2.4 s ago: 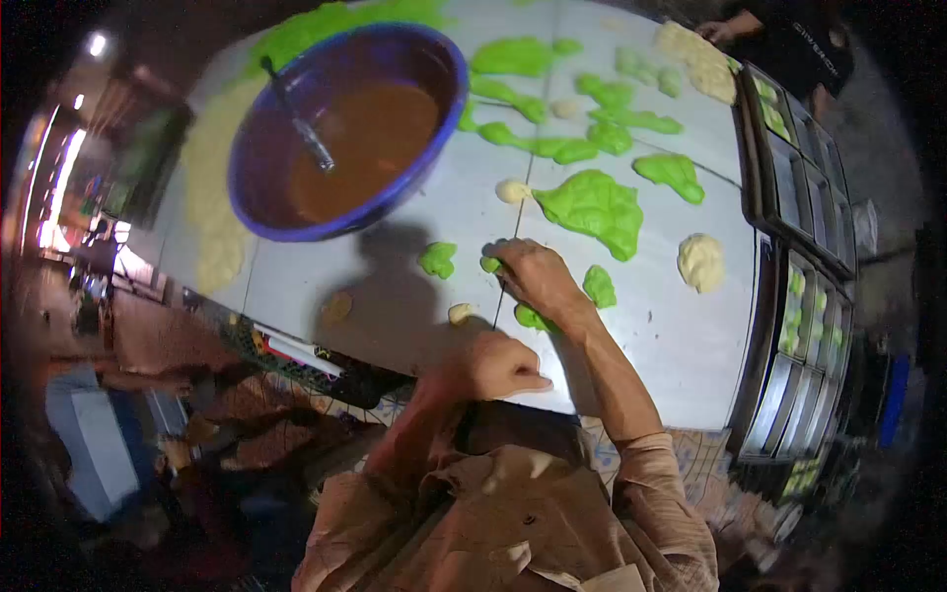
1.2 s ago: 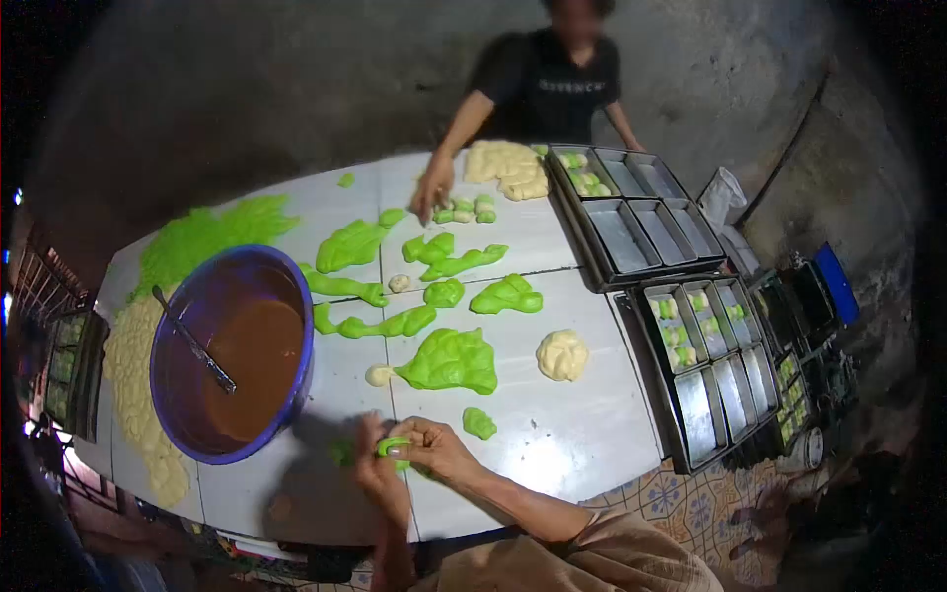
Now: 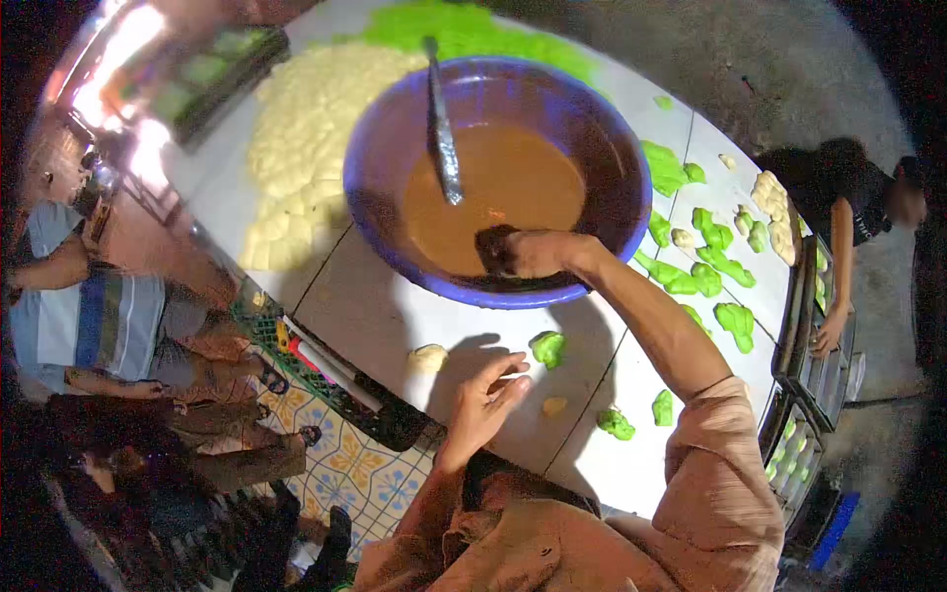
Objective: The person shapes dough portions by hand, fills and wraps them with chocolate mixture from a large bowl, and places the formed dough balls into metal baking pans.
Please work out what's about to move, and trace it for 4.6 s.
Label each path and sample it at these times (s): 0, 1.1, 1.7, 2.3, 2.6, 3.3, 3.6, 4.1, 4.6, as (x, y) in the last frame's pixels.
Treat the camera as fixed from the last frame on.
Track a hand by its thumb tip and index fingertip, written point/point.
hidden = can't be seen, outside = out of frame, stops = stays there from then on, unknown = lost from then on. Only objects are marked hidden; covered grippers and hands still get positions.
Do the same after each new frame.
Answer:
green dough portion: hidden (668, 373) (666, 402) (651, 450) stops
green dough portion: (663, 407) (663, 407) (663, 407) (663, 407) (664, 408) (662, 402) (678, 417) (636, 416) (674, 426)
small green dough scrap: (616, 425) (616, 425) (616, 425) (616, 425) (616, 425) (616, 425) (635, 429) (631, 417) (621, 397)
left hand: (523, 382)/(521, 357) (687, 392)/(679, 372) (687, 403)/(689, 393) (665, 422)/(659, 412) (627, 400)/(623, 378) (671, 416)/(672, 391) (634, 433)/(655, 395) (638, 426)/(646, 409) (617, 407)/(623, 399)
right hand: (506, 274)/(509, 265) (681, 395)/(682, 387) (695, 407)/(696, 399) (670, 459)/(675, 449) (674, 441)/(689, 418) (687, 414)/(682, 399) (707, 410)/(691, 406) (645, 426)/(643, 410) (689, 423)/(685, 419)

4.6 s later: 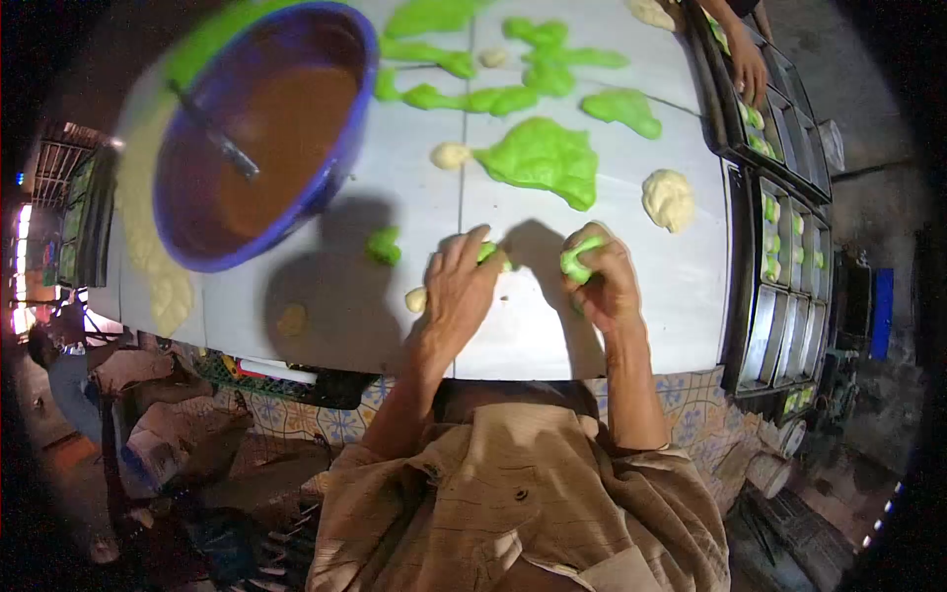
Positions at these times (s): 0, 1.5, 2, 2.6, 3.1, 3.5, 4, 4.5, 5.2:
green dough portion: (577, 259) (430, 270) (262, 186) (270, 205) (413, 201) (517, 200) (572, 236) (585, 258) (600, 255)
left hand: (493, 269)/(495, 256) (453, 275)/(390, 211) (337, 295)/(328, 274) (312, 293)/(311, 273) (366, 224)/(392, 206) (512, 214)/(502, 194) (565, 235)/(567, 218) (585, 247)/(587, 242) (601, 312)/(601, 295)
right hand: (575, 249)/(571, 246) (398, 256)/(400, 236) (261, 191)/(261, 184) (237, 208)/(252, 207) (400, 180)/(397, 164) (519, 227)/(518, 203) (585, 250)/(589, 220) (600, 265)/(607, 243) (614, 269)/(612, 247)

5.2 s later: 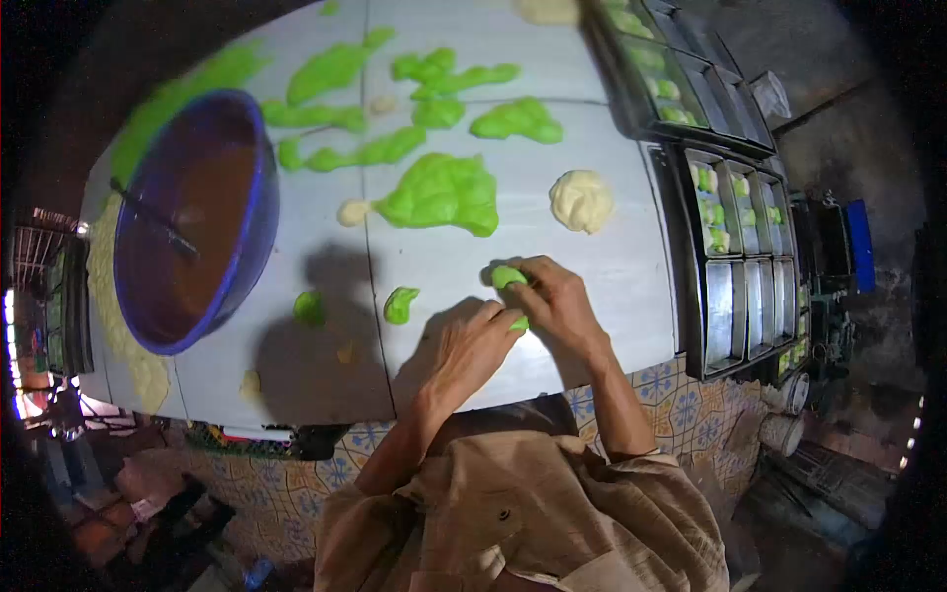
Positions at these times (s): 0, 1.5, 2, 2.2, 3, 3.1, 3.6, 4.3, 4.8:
cream dough lump: (582, 201) (583, 200) (580, 213) (586, 211) (583, 212) (588, 214) (580, 182) (574, 193) (574, 193)
cream dough portion: hidden hidden hidden hidden hidden hidden (627, 226) (635, 250) (553, 240)
left hand: (516, 333)/(515, 317) (581, 203)/(593, 162) (605, 206)/(614, 171) (595, 193)/(597, 191) (590, 199)/(602, 160) (592, 213)/(610, 162) (612, 229)/(619, 203) (629, 259)/(618, 229) (516, 238)/(483, 187)
right hand: (516, 289)/(512, 267) (628, 206)/(627, 198) (612, 205)/(606, 198) (630, 208)/(621, 198) (616, 244)/(628, 224) (619, 238)/(624, 223) (617, 225)/(618, 220) (648, 252)/(640, 234) (545, 251)/(555, 223)

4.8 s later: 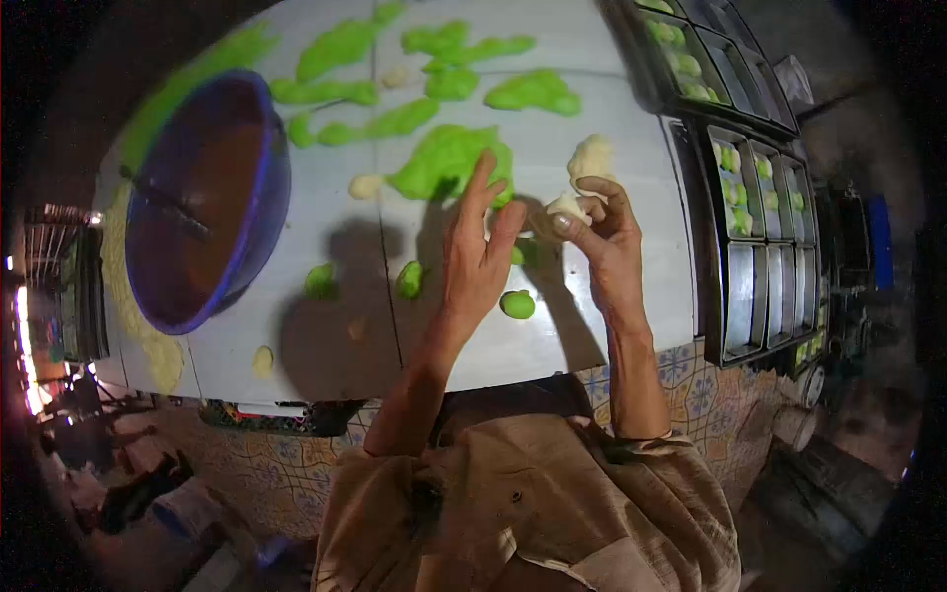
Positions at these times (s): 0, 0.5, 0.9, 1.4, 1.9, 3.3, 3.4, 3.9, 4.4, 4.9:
green dough portion: (518, 303) (518, 303) (518, 303) (518, 303) (518, 303) (518, 303) (518, 303) (515, 307) (516, 303) (639, 296)
cream dough portion: (567, 210) (222, 284) (197, 278) (176, 274) (329, 242) (505, 283) (502, 286) (517, 288) (519, 281) (660, 283)
left hand: (527, 207)/(492, 155) (351, 289)/(318, 259) (271, 349)/(268, 332) (230, 326)/(240, 301) (331, 249)/(347, 234) (490, 269)/(482, 252) (493, 287)/(479, 258) (514, 311)/(488, 258) (514, 315)/(493, 264) (501, 328)/(468, 260)
right hand: (558, 222)/(570, 193) (224, 250)/(237, 238) (229, 264)/(231, 254) (166, 257)/(177, 257) (357, 272)/(346, 218) (521, 283)/(527, 275) (522, 283)/(527, 271) (531, 279)/(522, 257) (539, 257)/(536, 237) (503, 293)/(517, 256)

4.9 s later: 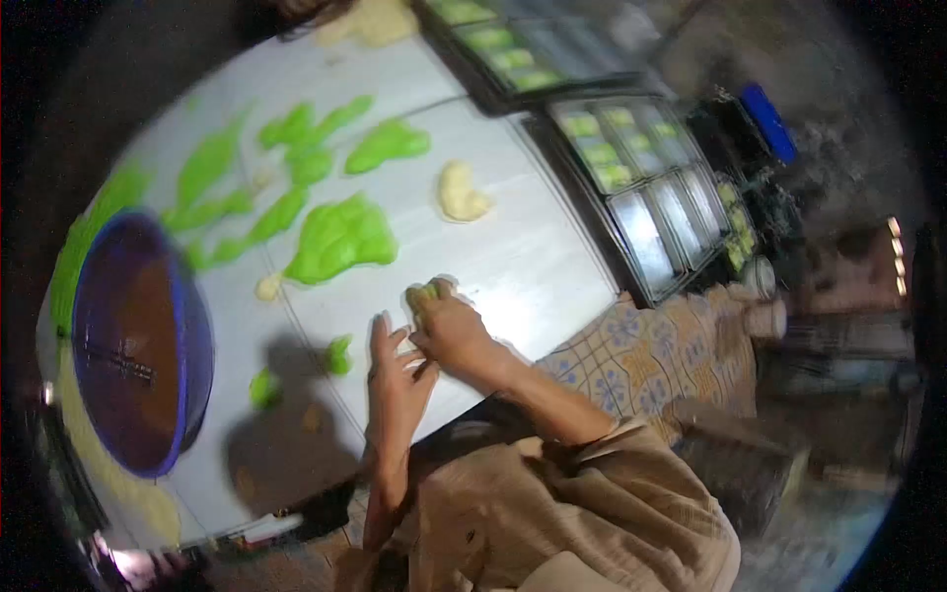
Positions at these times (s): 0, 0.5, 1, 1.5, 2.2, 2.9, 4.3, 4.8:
green dough portion: (542, 285) (631, 238) (638, 244) (645, 248) stops
green dough portion: (422, 295) (656, 218) (657, 233) (658, 245) stops
cream dough lump: (463, 192) (463, 192) (463, 192) (459, 197) (481, 183) (480, 202) hidden (464, 202)
cream dough portion: (553, 264) (651, 223) (647, 225) (644, 227) (644, 227) hidden hidden hidden
cream dough portion: hidden hidden hidden hidden hidden (511, 137) (178, 409) (133, 417)
left hand: (433, 364)/(380, 317) (418, 365)/(384, 328) (430, 344)/(403, 312) (463, 202)/(423, 178) (483, 189)/(463, 163) (496, 205)/(460, 161) (254, 452)/(245, 438) (185, 428)/(190, 394)
right hand: (420, 334)/(420, 297) (639, 219)/(651, 215) (648, 222)/(674, 215) (461, 184)/(451, 160) (480, 171)/(475, 160) (510, 132)/(505, 130) (200, 386)/(197, 380) (131, 375)/(138, 367)

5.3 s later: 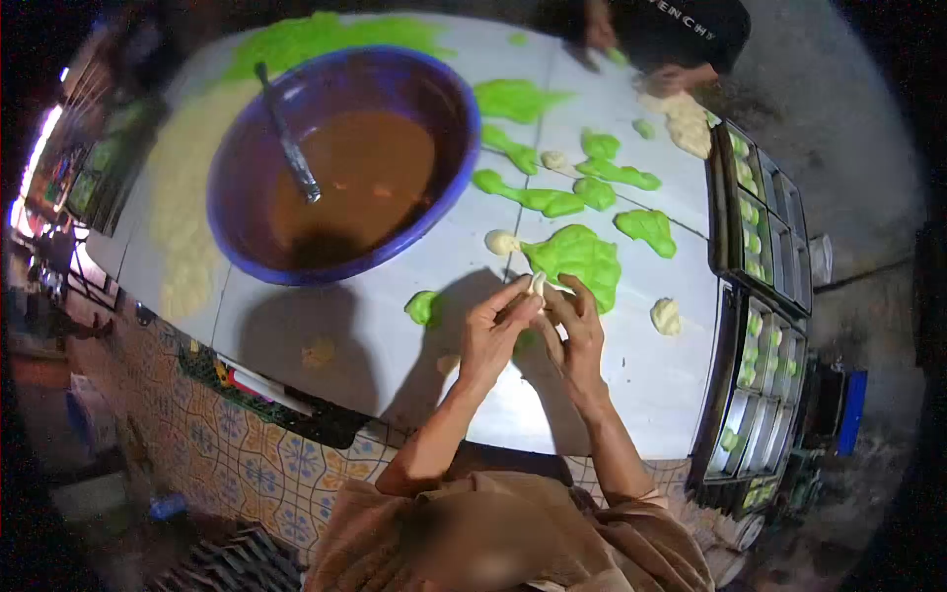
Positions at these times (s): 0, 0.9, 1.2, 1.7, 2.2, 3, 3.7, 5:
cream dough portion: (537, 287) (588, 331) (596, 341) (600, 364) stops
cream dough portion: (502, 243) (502, 243) (502, 243) (502, 243) (502, 243) (568, 212) (500, 343) (491, 347)
left hand: (538, 301)/(532, 281) (589, 315)/(592, 307) (602, 334)/(607, 321) (607, 347)/(600, 337) (584, 373)/(582, 363) (450, 367)/(446, 359) (491, 356)/(474, 319) (473, 373)/(470, 351)
right hand: (536, 319)/(546, 285) (590, 348)/(593, 324) (605, 334)/(616, 331) (605, 371)/(609, 354) (590, 317)/(594, 299) (586, 190)/(545, 185) (494, 343)/(490, 330) (479, 361)/(482, 338)

